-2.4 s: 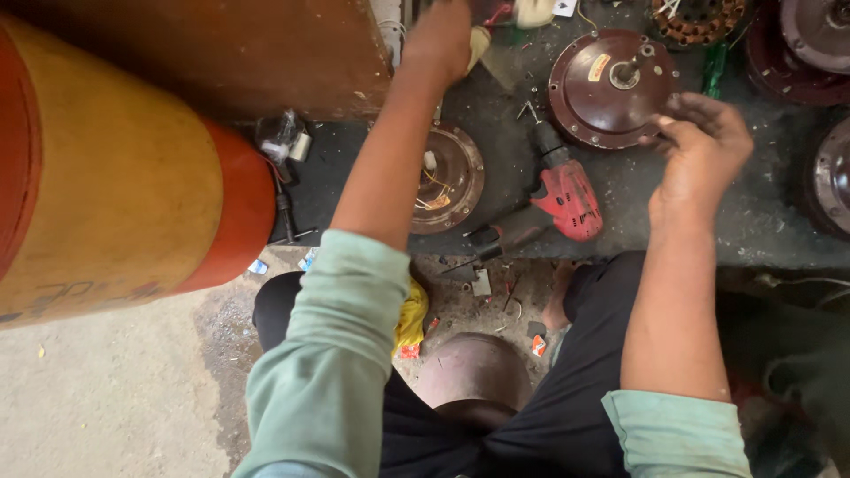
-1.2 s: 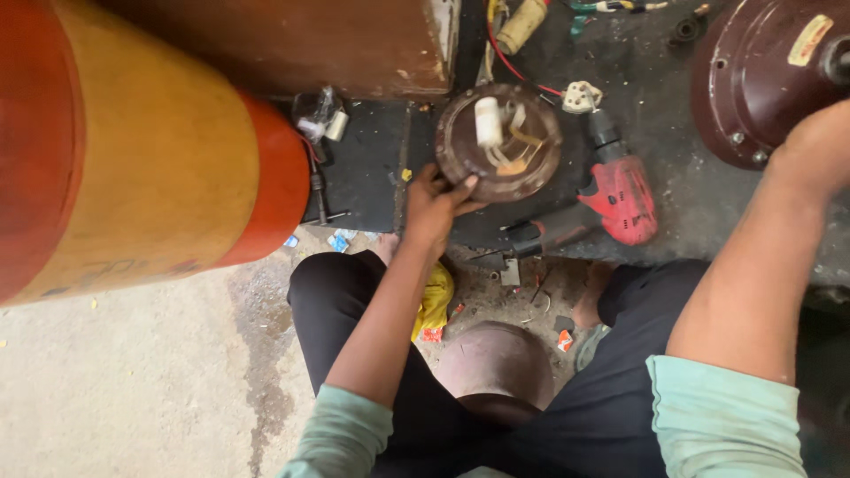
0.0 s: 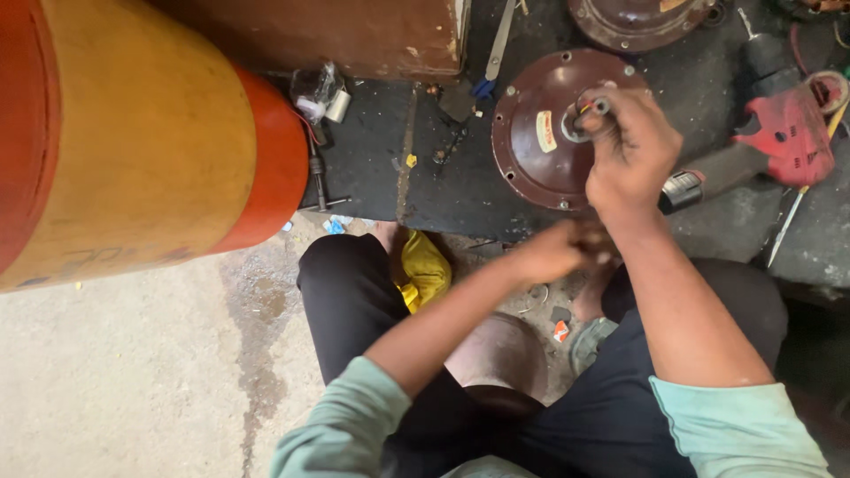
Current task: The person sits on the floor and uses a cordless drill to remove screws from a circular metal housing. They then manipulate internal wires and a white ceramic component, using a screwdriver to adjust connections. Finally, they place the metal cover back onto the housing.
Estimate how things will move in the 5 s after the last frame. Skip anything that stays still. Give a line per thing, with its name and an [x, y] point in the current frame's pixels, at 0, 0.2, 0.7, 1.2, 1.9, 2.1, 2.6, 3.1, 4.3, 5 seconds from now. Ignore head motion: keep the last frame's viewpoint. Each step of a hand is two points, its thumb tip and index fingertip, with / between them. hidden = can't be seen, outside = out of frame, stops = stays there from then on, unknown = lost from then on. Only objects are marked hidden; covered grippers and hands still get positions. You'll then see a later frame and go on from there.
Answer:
maroon round motor housing: [568, 130] [561, 154] [536, 169] stops
left hand: [616, 265]/[630, 243] [522, 259]/[515, 260] [534, 181]/[530, 140] [535, 167]/[531, 156] [530, 189]/[531, 177] [530, 192]/[532, 180] [529, 189]/[524, 179] [529, 187]/[531, 173] [532, 176]/[526, 174] [526, 168]/[528, 163]
right hand: [580, 112]/[591, 99] [566, 142]/[564, 121] [594, 178]/[609, 134] [552, 170]/[558, 141] [544, 193]/[547, 176] [540, 191]/[541, 182] [544, 185]/[545, 184] [547, 176]/[551, 179] [536, 189]/[546, 175] [535, 186]/[543, 173]

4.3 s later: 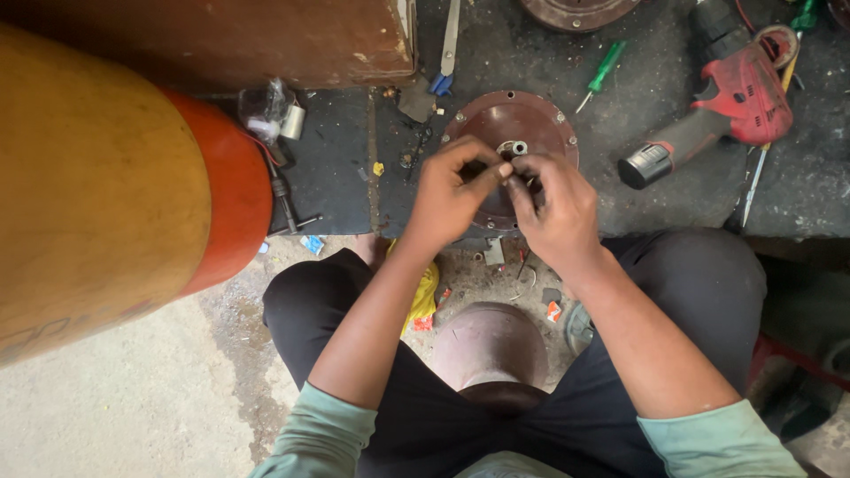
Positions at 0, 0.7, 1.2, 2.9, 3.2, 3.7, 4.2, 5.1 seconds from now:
maroon round motor housing: [510, 159] [511, 159] [510, 160] [342, 160] stops
worn brown round motor housing: [579, 8] [579, 8] [579, 8] hidden [458, 171] [457, 171] [471, 184] [499, 171]
green-handled screwdriver: [602, 73] [602, 73] [602, 73] [602, 73] [602, 73] [594, 88] [528, 199] [514, 183]
left hand: [505, 169]/[498, 167] [498, 161]/[499, 155] [460, 164]/[445, 159] [442, 162]/[428, 118] [437, 179]/[437, 127] [490, 187]/[482, 131] [502, 157]/[472, 121] [488, 133]/[470, 110]
right hand: [510, 181]/[519, 166] [509, 178]/[515, 164] [546, 164]/[571, 133] unknown

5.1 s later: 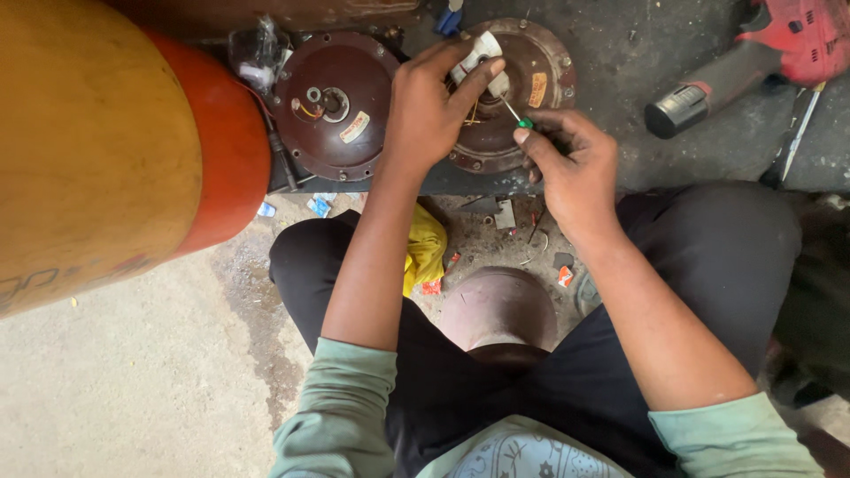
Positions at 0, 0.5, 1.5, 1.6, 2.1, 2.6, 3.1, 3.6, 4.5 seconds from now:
left hand: [495, 68]/[476, 43] [497, 68]/[478, 42] [499, 70]/[479, 47] [499, 70]/[479, 46] [499, 71]/[478, 52] [498, 70]/[476, 49] [497, 67]/[472, 50] [496, 67]/[473, 52] [474, 95]/[467, 79]
right hand: [521, 135]/[523, 122] [518, 135]/[522, 120] [517, 124]/[520, 122] [516, 121]/[522, 114] [514, 128]/[519, 119] [519, 118]/[523, 111] [521, 117]/[526, 106] [522, 118]/[527, 110] [507, 139]/[519, 123]

